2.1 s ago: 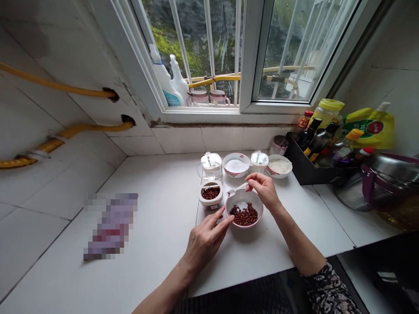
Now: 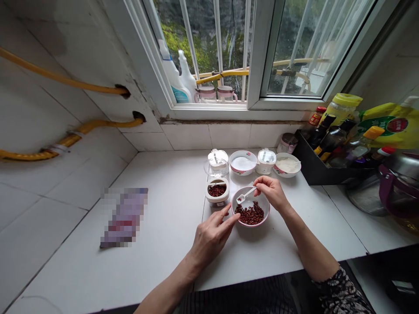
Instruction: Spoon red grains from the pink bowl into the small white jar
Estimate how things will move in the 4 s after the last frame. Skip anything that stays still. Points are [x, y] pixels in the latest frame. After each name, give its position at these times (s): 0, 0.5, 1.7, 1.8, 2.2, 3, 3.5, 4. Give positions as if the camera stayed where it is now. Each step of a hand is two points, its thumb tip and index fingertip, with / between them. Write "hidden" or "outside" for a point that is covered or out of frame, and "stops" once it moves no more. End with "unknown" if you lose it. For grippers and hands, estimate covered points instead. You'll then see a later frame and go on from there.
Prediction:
small white plastic spoon: [246, 194] [237, 183] [246, 197] [247, 196] [247, 194] [246, 193] [227, 186] [249, 196]
right hand: [256, 185]/[254, 186] [248, 177]/[247, 178] [255, 188]/[252, 191] [257, 186]/[253, 188] [258, 185]/[255, 187] [258, 184]/[255, 185] [239, 187]/[234, 188] [257, 188]/[253, 191]

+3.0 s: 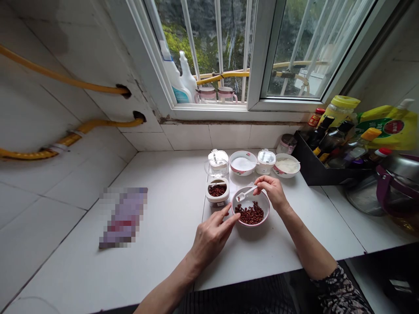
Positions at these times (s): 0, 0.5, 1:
small white plastic spoon: [246, 193] [227, 186] [249, 196]
right hand: [258, 185]/[255, 185] [239, 187]/[234, 188] [256, 188]/[252, 192]

